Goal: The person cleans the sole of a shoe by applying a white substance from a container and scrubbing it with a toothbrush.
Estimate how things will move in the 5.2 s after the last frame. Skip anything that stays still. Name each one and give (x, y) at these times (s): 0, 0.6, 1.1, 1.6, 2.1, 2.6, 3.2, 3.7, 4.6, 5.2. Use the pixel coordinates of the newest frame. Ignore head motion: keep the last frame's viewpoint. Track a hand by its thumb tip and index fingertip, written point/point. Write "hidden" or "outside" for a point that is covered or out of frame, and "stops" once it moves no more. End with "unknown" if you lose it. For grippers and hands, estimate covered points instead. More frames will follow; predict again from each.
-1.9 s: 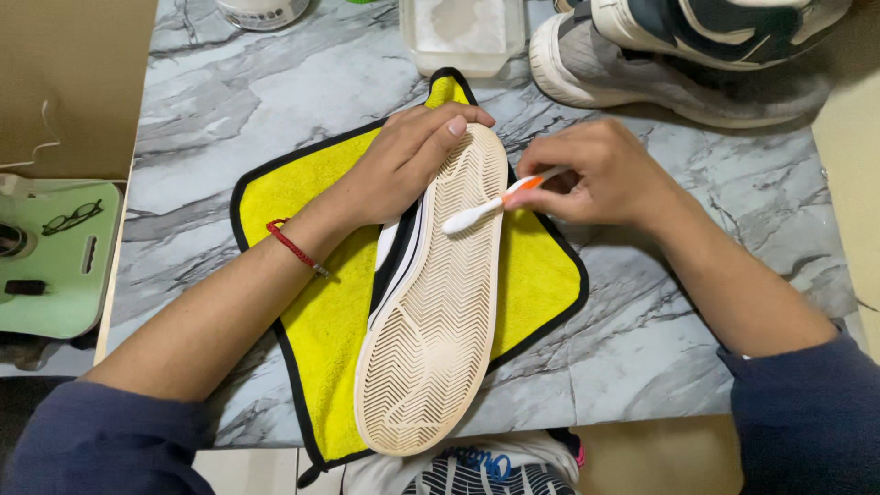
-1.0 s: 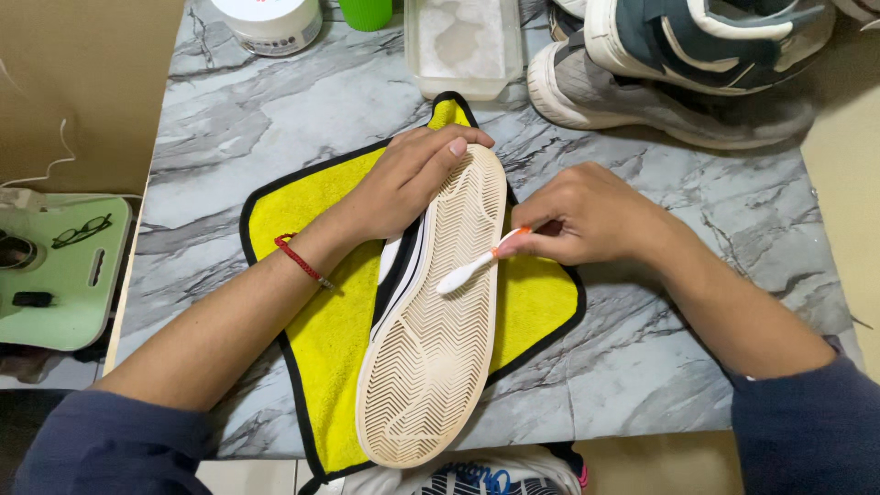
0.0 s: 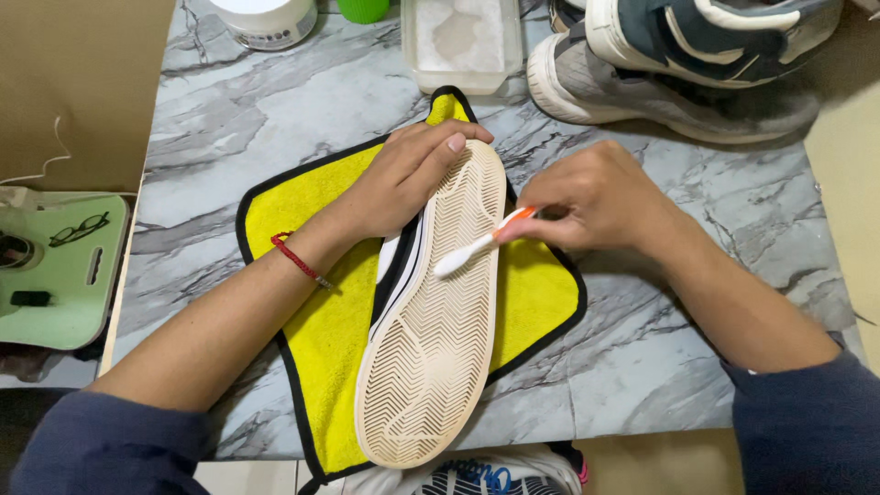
white and orange toothbrush: (495, 235) (511, 194) (506, 202) (492, 220) (475, 281) (473, 297) (498, 275) (501, 265) (499, 259) (471, 287)
right hand: (498, 237)/(526, 220) (513, 196)/(547, 191) (506, 208)/(545, 199) (501, 227)/(535, 209) (485, 287)/(521, 258) (482, 300)/(516, 267) (499, 278)/(534, 248) (503, 268)/(538, 240) (502, 263)/(539, 235) (476, 292)/(513, 261)

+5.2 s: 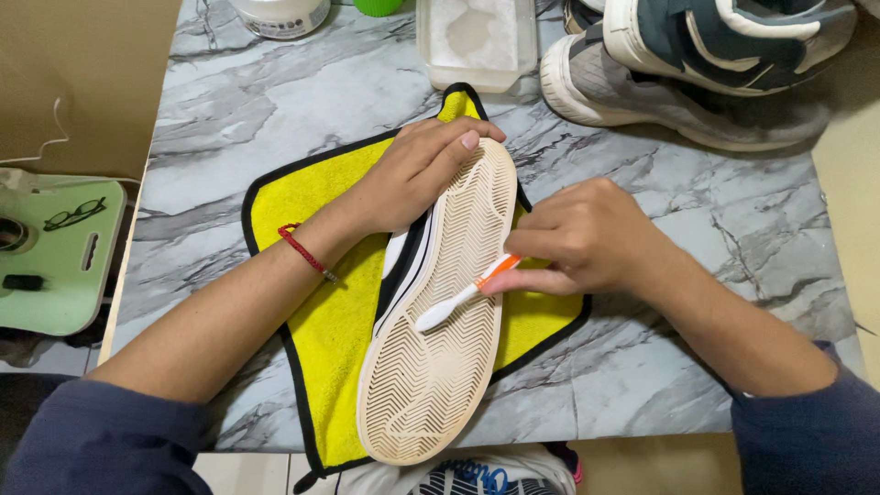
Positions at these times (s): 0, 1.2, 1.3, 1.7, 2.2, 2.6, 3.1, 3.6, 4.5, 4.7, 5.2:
white and orange toothbrush: (478, 285) (484, 269) (491, 262) (493, 248) (509, 219) (500, 222) (518, 194) (523, 181) (508, 184) (529, 175) (505, 200)
right hand: (483, 290)/(522, 261) (489, 276)/(526, 246) (497, 271)/(528, 241) (495, 260)/(531, 230) (513, 229)/(543, 208) (502, 231)/(534, 213) (520, 200)/(554, 186) (528, 185)/(558, 183) (513, 194)/(545, 194) (535, 179)/(562, 179) (510, 207)/(535, 201)

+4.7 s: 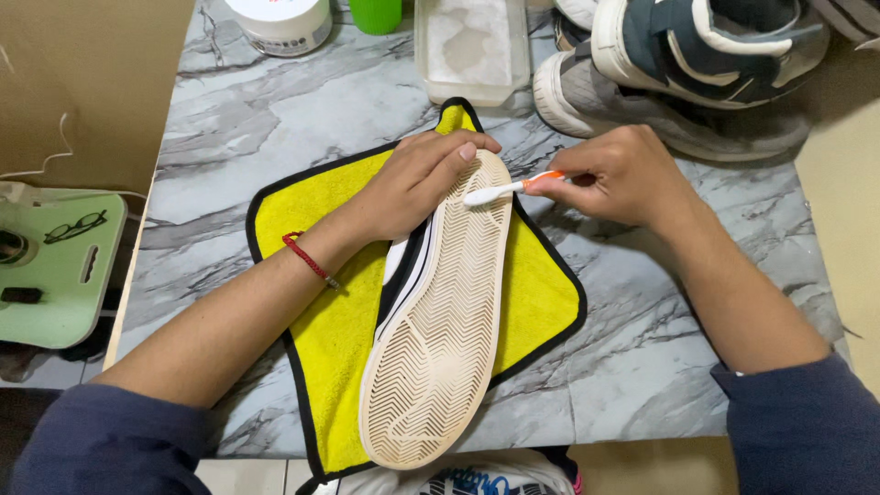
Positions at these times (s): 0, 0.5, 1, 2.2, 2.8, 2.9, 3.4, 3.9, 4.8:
white and orange toothbrush: (524, 184) (502, 209) (500, 231) (488, 292) (507, 295) (491, 285) (501, 292) (513, 302) (517, 300)
right hand: (529, 188)/(556, 187) (506, 215)/(530, 209) (506, 236)/(531, 220) (496, 297)/(533, 276) (514, 302)/(542, 286) (500, 287)/(522, 271) (516, 302)/(527, 289) (525, 309)/(533, 307) (528, 302)/(543, 308)

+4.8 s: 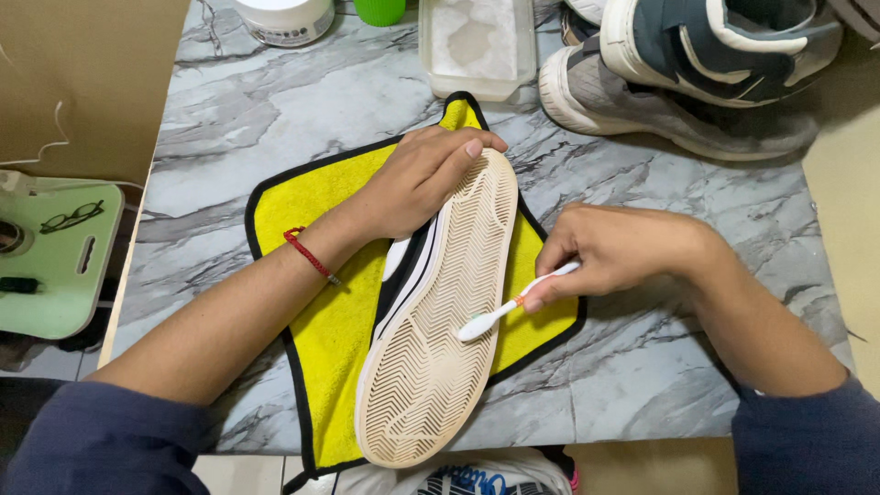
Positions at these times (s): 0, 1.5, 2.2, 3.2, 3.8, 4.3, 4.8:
white and orange toothbrush: (518, 301) (504, 265) (511, 265) (505, 246) (522, 257) (527, 257) (531, 256)
right hand: (530, 304)/(544, 310) (508, 271)/(534, 269) (522, 270)/(541, 272) (512, 252)/(530, 251) (532, 264)/(545, 275) (535, 264)/(557, 271) (538, 262)/(557, 273)

